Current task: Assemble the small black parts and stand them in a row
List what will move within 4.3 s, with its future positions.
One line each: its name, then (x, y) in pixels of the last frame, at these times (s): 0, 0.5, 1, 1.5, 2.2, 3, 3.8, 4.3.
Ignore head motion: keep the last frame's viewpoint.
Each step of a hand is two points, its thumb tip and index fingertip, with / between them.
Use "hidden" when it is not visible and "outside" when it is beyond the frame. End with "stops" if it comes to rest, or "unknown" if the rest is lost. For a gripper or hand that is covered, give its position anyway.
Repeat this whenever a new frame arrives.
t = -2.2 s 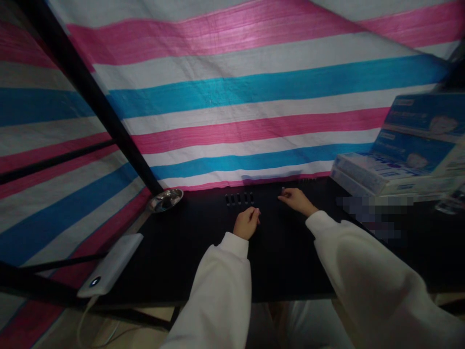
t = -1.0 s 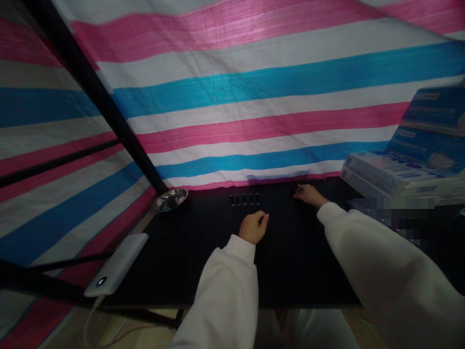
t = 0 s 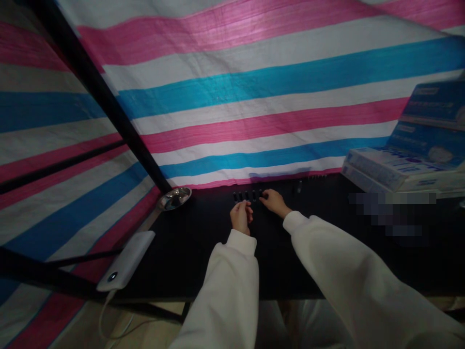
small black part with metal tip: (260, 194) (264, 197) (269, 204) stops
left hand: (246, 200)/(249, 204) (255, 196)/(257, 197) (264, 203)/(263, 201) (267, 205)/(265, 200) (267, 204)/(265, 202) (262, 201)/(263, 209) stops
right hand: (261, 198)/(262, 197) (272, 200)/(267, 194) (277, 206)/(269, 199) (275, 200)/(275, 210) (275, 200)/(276, 210) (274, 202)/(273, 210) (273, 203)/(273, 204) (274, 202)/(273, 202)

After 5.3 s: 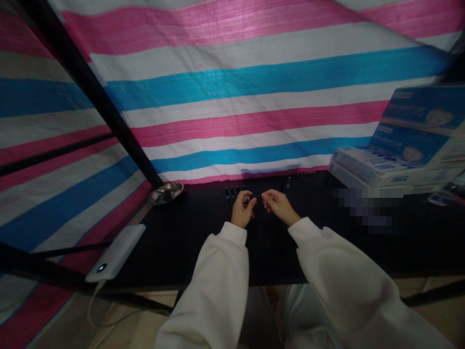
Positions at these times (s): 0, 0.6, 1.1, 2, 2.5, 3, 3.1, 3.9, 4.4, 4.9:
small black part with metal tip: (257, 197) (256, 197) (258, 194) (284, 187) stops
left hand: (257, 200)/(252, 195) (250, 196)/(252, 206) (245, 194)/(243, 206) (251, 199)/(253, 210) (252, 199)/(253, 211) (253, 200)/(254, 211) (253, 200)/(254, 211) (236, 193)/(242, 203) (226, 195)/(233, 201) (242, 192)/(242, 193)
right hand: (263, 195)/(263, 199) (261, 197)/(261, 200) (262, 202)/(261, 200) (285, 190)/(286, 190) (282, 190)/(284, 191) (285, 192)/(288, 191) (286, 191)/(288, 191) (284, 201)/(287, 198) (243, 199)/(246, 193) (250, 196)/(247, 193)

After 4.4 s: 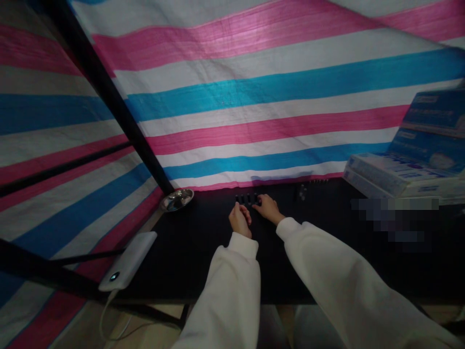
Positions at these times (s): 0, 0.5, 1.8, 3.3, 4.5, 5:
small black part with metal tip: (256, 199) (261, 199) (273, 207) (269, 206) (271, 211) (300, 197)
left hand: (238, 202)/(245, 209) (255, 199)/(255, 201) (270, 206)/(268, 204) (260, 201)/(261, 211) (269, 206)/(268, 211) (263, 206)/(263, 209)
right hand: (255, 206)/(257, 199) (262, 203)/(260, 200) (277, 199)/(278, 211) (275, 208)/(270, 204) (271, 216)/(271, 214) (297, 200)/(298, 200)

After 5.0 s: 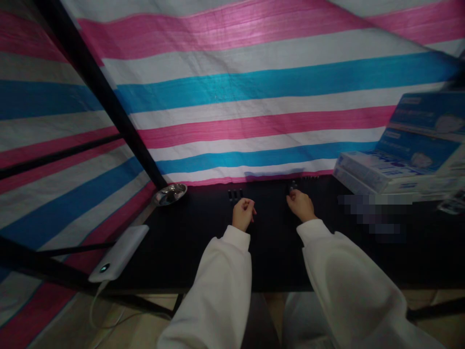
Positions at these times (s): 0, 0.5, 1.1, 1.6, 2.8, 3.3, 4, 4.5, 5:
small black part with metal tip: (241, 194) (241, 194) (241, 194) (241, 194) (257, 198) (258, 199) (257, 201) stops
left hand: (254, 202)/(254, 204) (255, 202)/(255, 206) (250, 200)/(250, 203) (229, 201)/(230, 204) (253, 200)/(250, 197) (254, 201)/(254, 198) (251, 199)/(253, 208) (248, 196)/(251, 209) (245, 195)/(246, 208)
right hand: (287, 196)/(289, 196) (288, 196)/(289, 195) (293, 199)/(297, 199) (253, 202)/(254, 195) (266, 196)/(262, 192) (264, 195)/(265, 206) (262, 196)/(263, 208) (260, 199)/(261, 207) (258, 207)/(256, 202)

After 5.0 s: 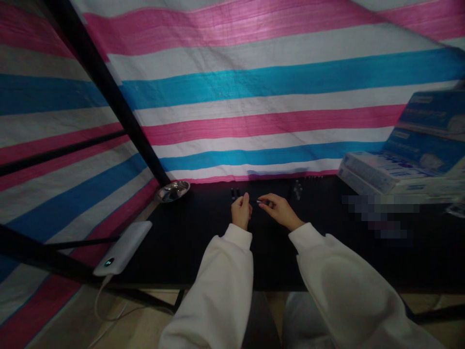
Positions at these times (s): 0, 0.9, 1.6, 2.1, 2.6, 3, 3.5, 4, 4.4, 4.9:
small black part with metal tip: (258, 202) (274, 205) (299, 200) (299, 202) (299, 198) (299, 198) (299, 198) (299, 198) (299, 198) hidden
small black part with metal tip: (238, 193) (238, 193) (238, 193) (238, 193) (238, 193) (238, 190) (259, 202) (262, 204) (262, 205) (276, 201)
left hand: (248, 193)/(249, 206) (256, 196)/(254, 197) (291, 204)/(289, 201) (294, 204)/(285, 200) (249, 200)/(242, 187) (242, 196)/(242, 191) (258, 200)/(257, 198) (259, 198)/(258, 201) (259, 198)/(256, 200) (251, 196)/(248, 197)
right hand: (261, 206)/(259, 201) (280, 210)/(278, 209) (299, 201)/(301, 201) (299, 204)/(303, 203) (288, 212)/(294, 215) (286, 209)/(291, 213) (266, 204)/(265, 208) (267, 205)/(267, 207) (267, 208)/(265, 204) (278, 208)/(277, 206)

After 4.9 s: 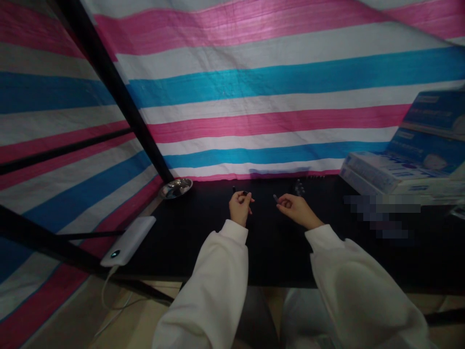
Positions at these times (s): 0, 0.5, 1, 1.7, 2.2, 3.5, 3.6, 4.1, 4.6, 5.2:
small black part with metal tip: (276, 199) (301, 201) stops
small black part with metal tip: (234, 190) (234, 190) (234, 190) (233, 191) (238, 187) (259, 202) (260, 202) (260, 202) (261, 201) (258, 203)
left hand: (252, 193)/(248, 194) (289, 203)/(286, 200) (293, 205)/(286, 202) (239, 197)/(229, 191) (240, 187)/(239, 187) (258, 202)/(258, 199) (258, 201)/(257, 199) (256, 200)/(256, 199) (254, 198)/(254, 200) (251, 197)/(249, 201)
right hand: (279, 206)/(278, 204) (301, 203)/(303, 205) (300, 205)/(303, 205) (285, 212)/(289, 215) (279, 203)/(280, 206) (264, 202)/(264, 207) (265, 203)/(263, 206) (266, 206)/(262, 204) (268, 205)/(265, 202) (265, 210)/(262, 206)

